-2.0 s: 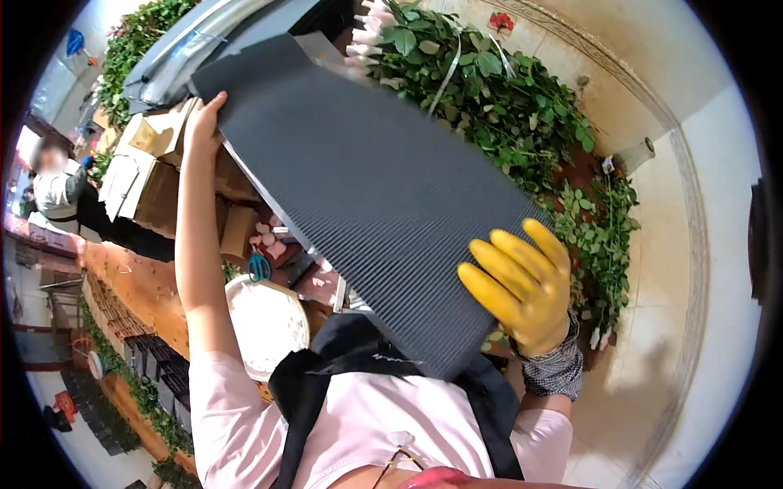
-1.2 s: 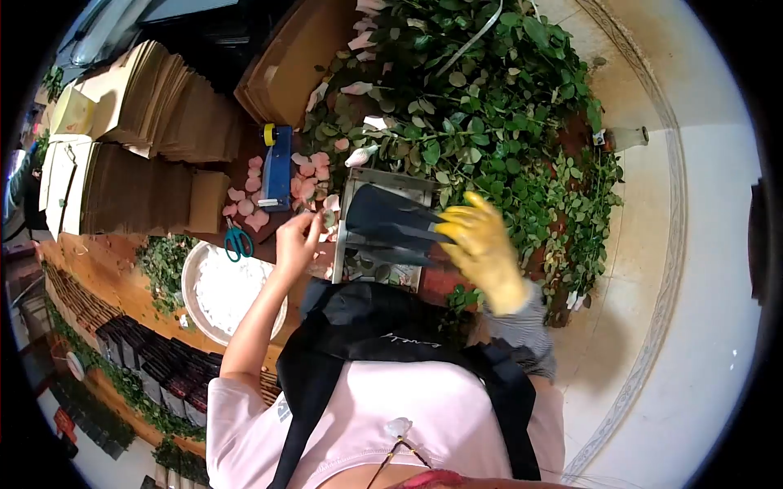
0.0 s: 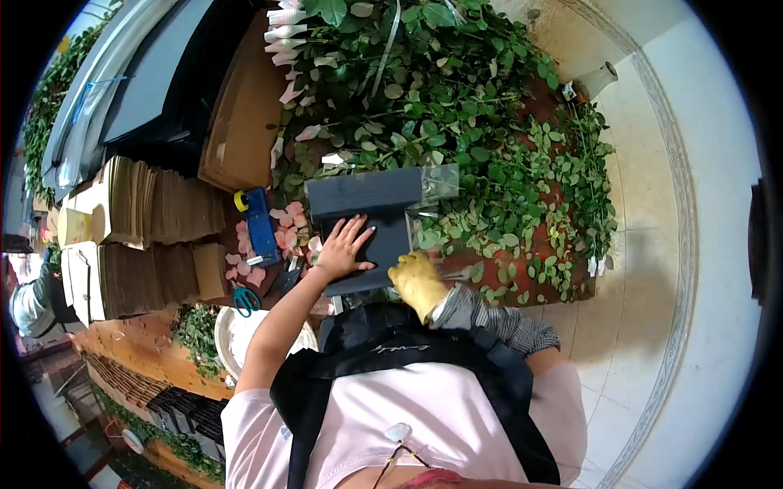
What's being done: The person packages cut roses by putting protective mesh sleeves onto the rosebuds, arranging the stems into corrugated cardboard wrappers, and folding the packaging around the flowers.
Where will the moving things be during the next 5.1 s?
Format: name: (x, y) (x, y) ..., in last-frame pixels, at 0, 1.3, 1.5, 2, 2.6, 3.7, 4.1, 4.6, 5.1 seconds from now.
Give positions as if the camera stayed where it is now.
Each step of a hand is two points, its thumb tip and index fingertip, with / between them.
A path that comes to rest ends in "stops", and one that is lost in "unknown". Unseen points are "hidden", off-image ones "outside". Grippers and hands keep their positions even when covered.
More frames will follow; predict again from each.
black corrugated wrapper with clear film: (371, 232) (373, 246) (371, 245) (372, 244) (366, 253) stops
small brown cardboard strip: (210, 271) (214, 274) (295, 283) (350, 242) (356, 245) (358, 247) (363, 253) stops
bunch of leafy pink roses: (591, 196) (591, 196) (591, 196) (591, 196) (591, 196) (591, 196) (591, 196) (592, 198) (579, 219)
left hand: (372, 267)/(371, 229) (235, 288)/(197, 273) (284, 284)/(285, 272) (346, 245)/(336, 243) (360, 253)/(354, 244) (350, 270)/(349, 255) (386, 270)/(381, 253) (528, 287)/(528, 273) (546, 261)/(538, 259)
right hand: (391, 287)/(390, 275) (392, 262)/(371, 224) (388, 251)/(373, 225) (376, 256)/(366, 226) (368, 255)/(356, 236) (388, 292)/(384, 281) (536, 264)/(543, 244) (588, 227)/(600, 222) (589, 232)/(579, 225)

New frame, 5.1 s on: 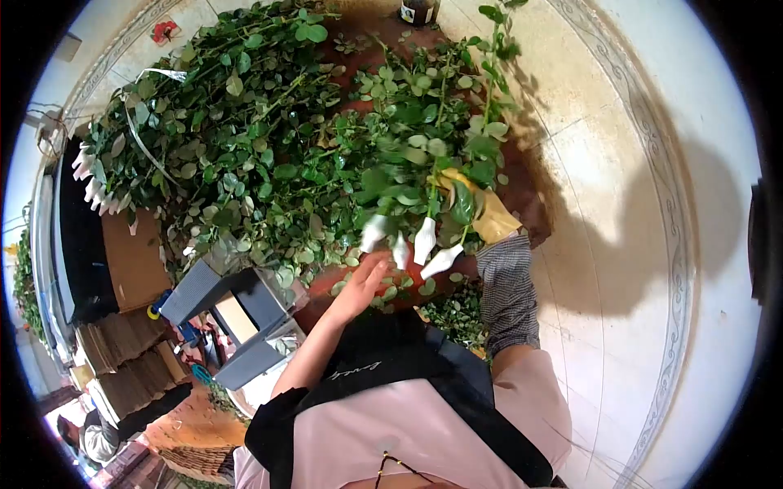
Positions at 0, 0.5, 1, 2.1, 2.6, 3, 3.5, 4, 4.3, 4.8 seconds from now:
bunch of leafy pink roses: (453, 165) (438, 190) (420, 206) (298, 269) (345, 291) (317, 283) stops
bunch of leafy pink roses: hidden hidden hidden hidden (384, 192) (384, 192) (421, 163) (442, 163) (487, 204) (384, 148)
left hand: (381, 263)/(388, 256) (405, 231)/(418, 238) (377, 271)/(409, 288) (197, 315)/(215, 313) (242, 333)/(240, 319) (244, 334)/(238, 312) (245, 334)/(236, 312) (242, 334)/(236, 319) (239, 332)/(236, 317) (239, 332)/(231, 311)
right hand: (459, 182)/(447, 176) (450, 210)/(441, 200) (426, 209)/(419, 197) (290, 292)/(293, 283) (309, 305)/(312, 298) (366, 208)/(379, 188) (424, 164)/(442, 165) (468, 152)/(455, 129) (541, 184)/(534, 151) (381, 126)/(398, 125)

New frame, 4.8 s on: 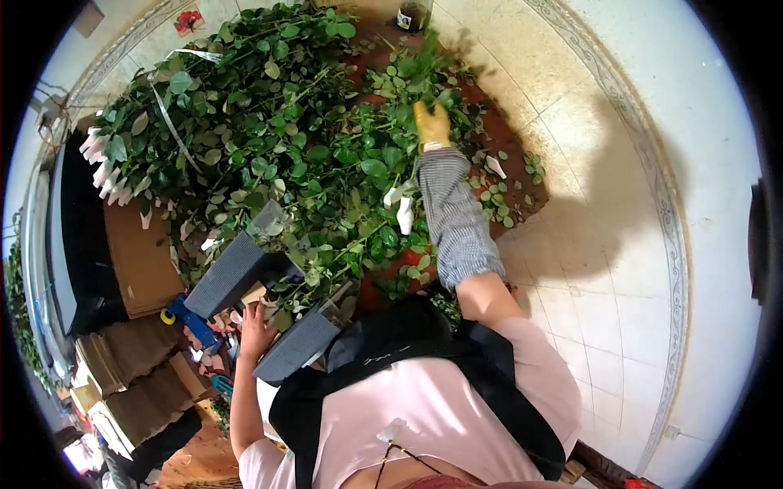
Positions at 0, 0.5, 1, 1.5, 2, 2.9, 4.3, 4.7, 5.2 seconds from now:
bunch of leafy pink roses: (418, 122) (420, 115) (445, 118) (407, 89) (383, 98) (381, 135) (385, 183) (420, 157) (311, 257)
left hand: (271, 325)/(261, 303) (353, 214)/(350, 196) (406, 186)/(408, 185) (350, 178)/(370, 179) (355, 170)/(371, 165) (342, 195)/(378, 176) (384, 240)/(412, 250) (361, 258)/(400, 260) (248, 306)/(257, 300)
right hand: (417, 103)/(425, 105) (420, 119)/(423, 115) (446, 107)/(440, 109) (464, 113)/(475, 101) (485, 106)/(476, 107) (413, 156)/(404, 153) (436, 160)/(435, 142) (426, 132)/(417, 132) (322, 240)/(321, 224)

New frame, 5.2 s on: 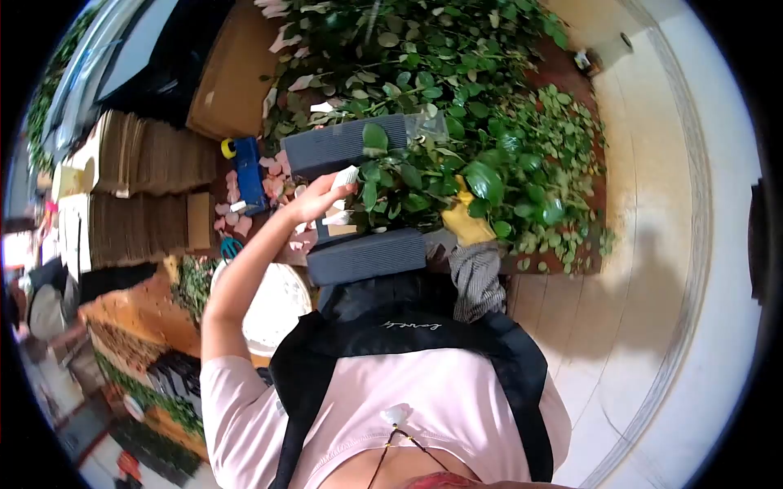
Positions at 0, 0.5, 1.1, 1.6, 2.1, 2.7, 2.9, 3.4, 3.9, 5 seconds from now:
bunch of leafy pink roses: (459, 186) (451, 185) (456, 178) (445, 179) (417, 165) stops
white mesh bud sleeves: (339, 199) (343, 206) (338, 204) (337, 209) (335, 205) (335, 205) (329, 210) (330, 204) (327, 198) (292, 213)
left hand: (355, 188)/(357, 189) (347, 176)/(351, 176) (331, 184)/(335, 177) (340, 196)/(345, 181) (295, 211)/(304, 216) (332, 229)/(325, 232) (314, 224)/(314, 232) (332, 212)/(325, 217) (324, 205)/(316, 211) (283, 215)/(283, 215)
right hand: (467, 179)/(466, 165) (448, 221)/(455, 193) (451, 193)/(462, 183) (446, 181)/(457, 171) (349, 215)/(327, 193) (358, 220)/(362, 221) (364, 224)/(370, 221) (356, 217)/(361, 209) (358, 201)/(364, 198) (362, 187)/(364, 169)

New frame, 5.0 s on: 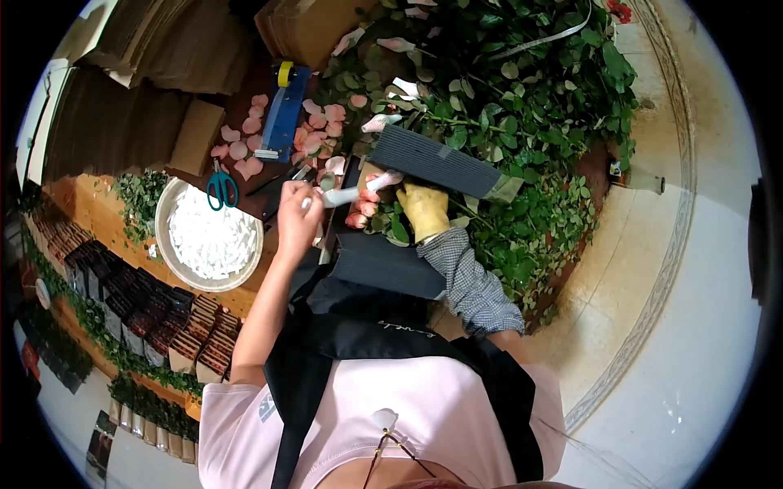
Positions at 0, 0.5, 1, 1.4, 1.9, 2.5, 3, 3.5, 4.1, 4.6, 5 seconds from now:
white mesh bud sleeves: (335, 198) (254, 264) (202, 249) hidden hidden hidden hidden hidden hidden hidden hidden
left hand: (318, 190)/(315, 187) (267, 238)/(255, 239) (330, 212)/(327, 196) (389, 197)/(387, 182) (394, 204)/(394, 184) (375, 273)/(366, 252) (395, 238)/(388, 235) (392, 234)/(376, 219) (390, 230)/(378, 212) (389, 232)/(381, 222) (387, 221)/(376, 193)
right hand: (400, 189)/(409, 171) (408, 189)/(411, 189) (403, 191)/(410, 184) (418, 200)/(423, 185) (413, 204)/(418, 186) (401, 217)/(397, 189) (380, 215)/(390, 209) (377, 216)/(376, 208) (382, 213)/(379, 206) (378, 192)/(389, 187) (396, 184)/(401, 181)

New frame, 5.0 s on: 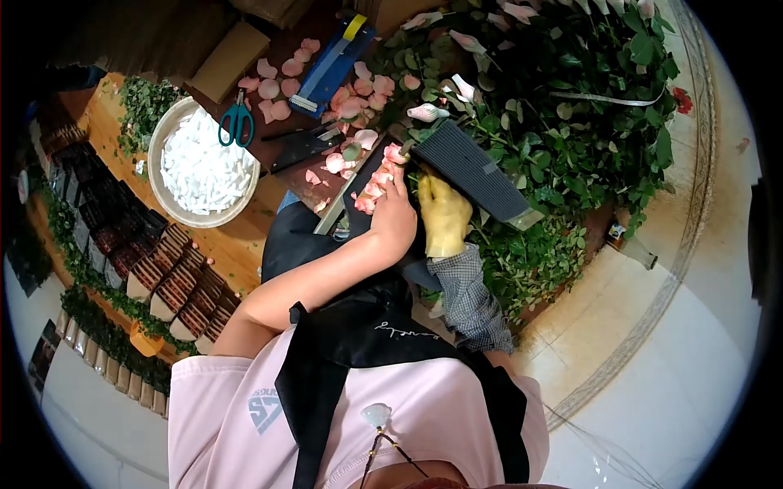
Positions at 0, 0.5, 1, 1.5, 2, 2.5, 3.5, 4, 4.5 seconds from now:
black corrugated sheet: hidden hidden hidden hidden hidden hidden (644, 138) (456, 171) (441, 179)
left hand: (400, 211)/(398, 180) (400, 211)/(390, 193) (399, 212)/(391, 199) (404, 223)/(397, 218) (396, 228)/(386, 224) (396, 206)/(386, 187) (388, 193)/(380, 178) (365, 195)/(347, 189) (252, 110)/(248, 101)
right hand: (424, 179)/(428, 178) (423, 182)/(432, 184) (425, 185)/(432, 176) (421, 189)/(426, 177) (395, 188)/(404, 181) (406, 181)/(409, 170) (602, 321)/(637, 288) (426, 268)/(434, 224) (384, 211)/(401, 165)

